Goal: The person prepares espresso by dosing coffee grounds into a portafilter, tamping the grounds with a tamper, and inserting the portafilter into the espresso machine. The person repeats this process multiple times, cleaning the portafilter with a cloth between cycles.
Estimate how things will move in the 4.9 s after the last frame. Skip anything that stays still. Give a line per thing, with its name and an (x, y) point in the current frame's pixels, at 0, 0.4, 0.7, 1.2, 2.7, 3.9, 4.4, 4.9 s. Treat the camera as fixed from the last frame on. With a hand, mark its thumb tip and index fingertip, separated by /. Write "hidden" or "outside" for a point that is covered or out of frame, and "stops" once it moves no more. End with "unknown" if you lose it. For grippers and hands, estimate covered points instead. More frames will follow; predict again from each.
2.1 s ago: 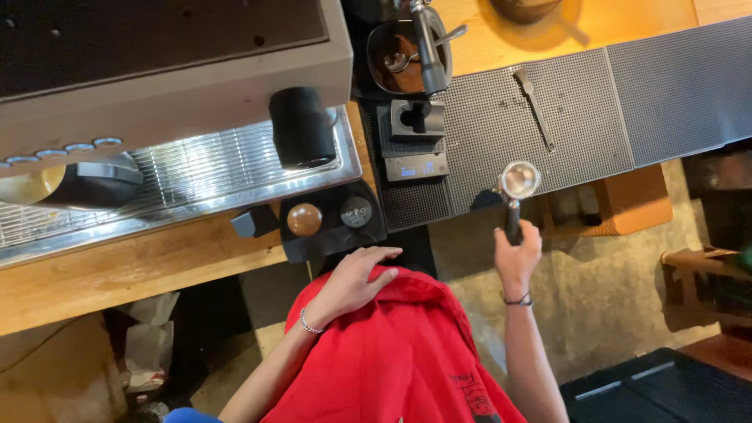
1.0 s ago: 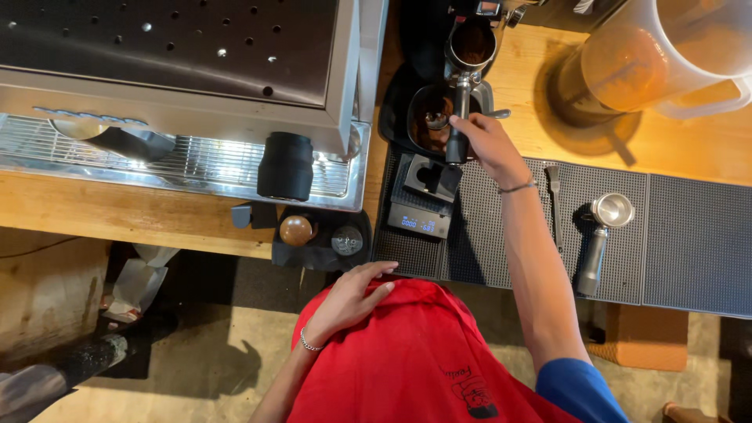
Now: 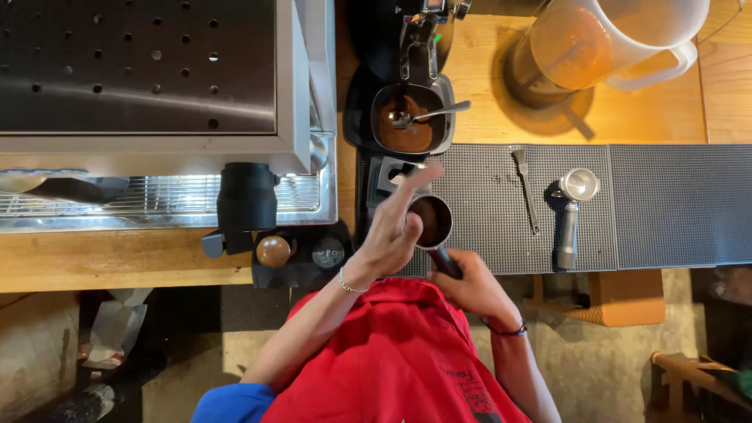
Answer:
portafilter with black handle (first shot): (437, 247) (443, 217) (433, 183) (424, 180) stops
metal dosing ring: (428, 221) (429, 194) (415, 164) (399, 172) stops
metal spoon: (428, 114) (428, 114) (428, 114) (428, 114) (453, 141) (427, 118) stops
left hand: (409, 223)/(439, 169) (370, 256)/(380, 207) (356, 264)/(370, 243) (347, 262)/(361, 243) (351, 264)/(368, 256) (356, 275)/(370, 268) (375, 296)/(387, 288) (368, 302)/(379, 291)
right hand: (434, 273)/(435, 274) (442, 244)/(450, 246) (438, 211)/(450, 210) (443, 183)/(443, 172) (492, 133)/(486, 131) (486, 117)/(488, 119) (459, 119)/(465, 122) (439, 112)/(431, 108)

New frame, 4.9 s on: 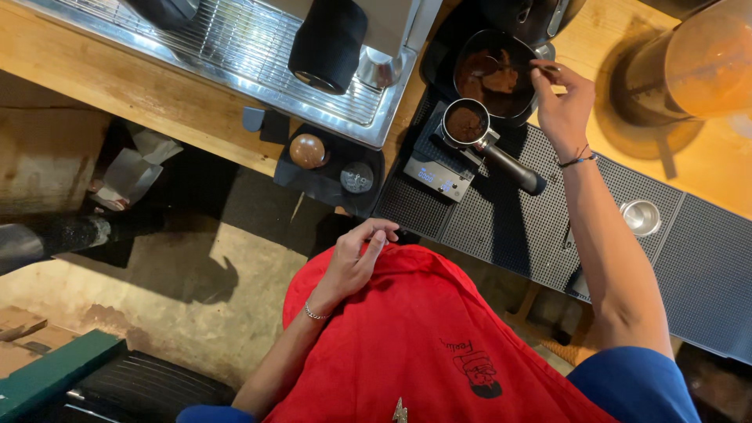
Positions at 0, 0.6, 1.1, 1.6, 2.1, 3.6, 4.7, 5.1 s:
portafilter with black handle (first shot): (485, 145) (485, 145) (485, 145) (485, 145) (481, 142) (299, 217) (311, 214) (313, 215)
metal dosing ring: (465, 122) (465, 122) (465, 122) (465, 122) (463, 120) (319, 198) (395, 210) (392, 203)
metal spoon: (525, 71) (538, 73) (534, 112) (519, 82) (512, 80) stops
left hand: (382, 233)/(396, 228) (385, 222)/(399, 219) (392, 210)/(405, 209) (390, 212)/(402, 211) (363, 233)/(376, 232) (305, 259)/(317, 250) (316, 250)/(307, 256) (318, 252)/(311, 258)
right hand: (536, 72)/(530, 65) (569, 71)/(560, 69) (578, 120)/(574, 116) (555, 92)/(548, 101) (480, 169)/(503, 180) (289, 215)/(285, 227) (366, 217)/(406, 201) (333, 185)/(364, 159)

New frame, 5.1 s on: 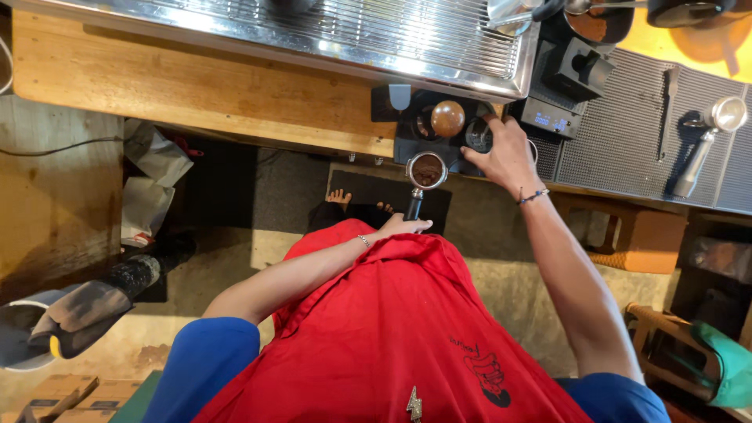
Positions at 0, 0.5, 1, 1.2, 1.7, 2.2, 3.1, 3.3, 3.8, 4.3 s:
portafilter with black handle (first shot): (421, 189) (419, 196) (420, 196) (420, 195) (418, 195) (418, 192) (417, 195) (415, 202) (414, 212) (414, 204)
round black coffee distributor: (479, 135) (432, 172) (421, 172) (421, 170) (424, 172) (439, 172) (473, 143) (480, 137) stops
tamper with wooden handle: (447, 118) (447, 118) (447, 118) (447, 118) (447, 118) (447, 118) (432, 140) (419, 167) (419, 156) (427, 157)
left hand: (430, 225)/(421, 233) (433, 227)/(424, 233) (433, 228)/(422, 230) (430, 227)/(420, 229) (430, 226)/(419, 232) (430, 225)/(418, 233) (426, 227)/(415, 233) (424, 229)/(414, 235) (430, 241)/(418, 246) (428, 233)/(418, 237)
right hand: (461, 151)/(482, 117) (447, 190)/(418, 160) (442, 177)/(407, 177) (414, 145)/(452, 168) (412, 143)/(458, 161) (428, 193)/(432, 148) (431, 154)/(439, 151) (417, 184)/(423, 180) (415, 173)/(421, 171) (426, 162)/(433, 164)

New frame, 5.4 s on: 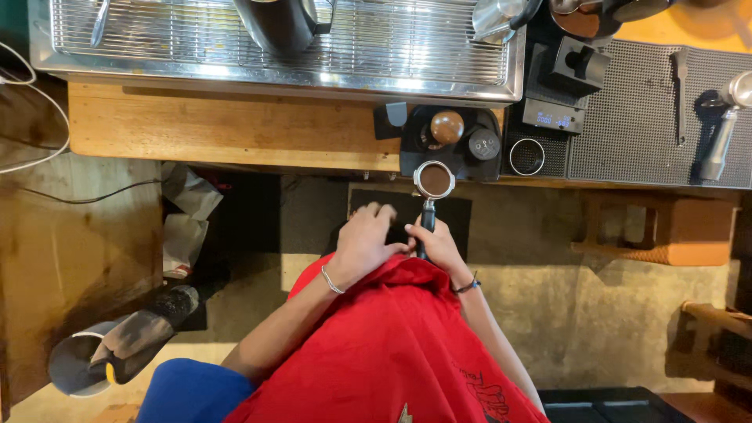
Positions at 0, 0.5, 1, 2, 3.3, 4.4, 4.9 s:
portafilter with black handle (first shot): (430, 203) (412, 195) (413, 12) outside (336, 17) stops
metal dosing ring: (526, 156) (526, 156) (526, 156) (526, 156) (526, 156) (526, 156) (554, 165)
dark steel pitcher of espresso: (280, 22) (280, 22) (280, 22) (280, 22) (374, 8) (393, 12) (393, 12)
left hand: (406, 252)/(391, 221) (457, 241)/(445, 227) (317, 229)/(331, 229) (281, 143)/(292, 144) (381, 36)/outside (585, 235)/(589, 211) (564, 182)/(555, 174)
right hand: (407, 227)/(412, 233) (409, 246)/(411, 250) (358, 22)/(375, 21) outside (447, 76)/(402, 79) (665, 124)/(657, 120) (703, 140)/(720, 147)

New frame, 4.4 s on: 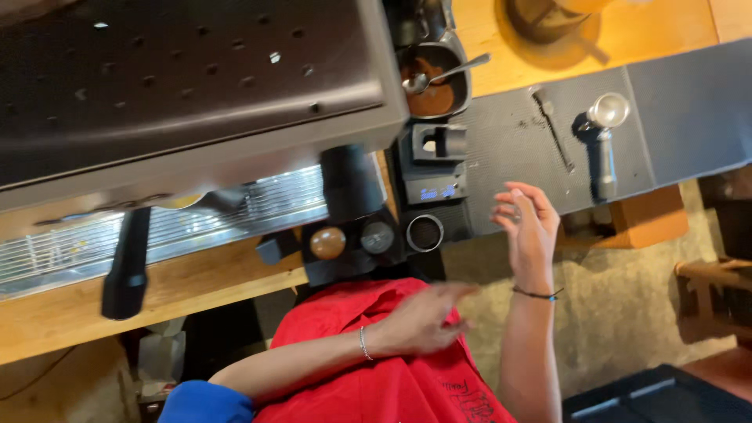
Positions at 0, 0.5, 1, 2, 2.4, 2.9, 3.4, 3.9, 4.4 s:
portafilter with black handle (second shot): (605, 137) (598, 133) (514, 185) (455, 139) (459, 142) (459, 142) (459, 142) (455, 143) (454, 51)
metal dosing ring: (424, 233) (443, 239) (500, 173) (429, 133) (433, 135) (433, 135) (433, 135) (430, 134) (445, 15)
left hand: (473, 323)/(476, 290) (454, 258)/(442, 254) (517, 199)/(515, 155) (465, 230)/(471, 193) (472, 242)/(468, 217) (466, 244)/(457, 231) stops
right hand: (514, 192)/(508, 188) (588, 156)/(605, 158) (528, 203)/(533, 186) (478, 159)/(478, 144) (507, 129)/(504, 105) (500, 126)/(495, 113) (494, 123)/(490, 109) (479, 167)/(492, 167) (453, 84)/(459, 103)

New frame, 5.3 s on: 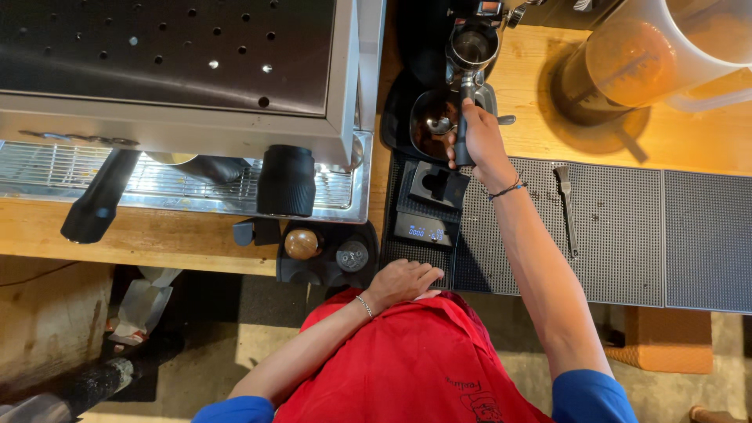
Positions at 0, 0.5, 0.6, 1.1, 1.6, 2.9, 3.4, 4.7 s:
left hand: (440, 293)/(435, 275) (442, 293)/(436, 275) (441, 293)/(436, 274) (435, 293)/(425, 288) (313, 321)/(299, 317) (206, 244)/(203, 225) (208, 243)/(206, 236) (214, 239)/(208, 229)
right hand: (465, 99)/(453, 121) (468, 101)/(461, 121) (470, 102)/(463, 121) (497, 161)/(491, 163) (272, 303)/(279, 317) (187, 250)/(211, 241) (187, 255)/(199, 231) (188, 257)/(205, 238)

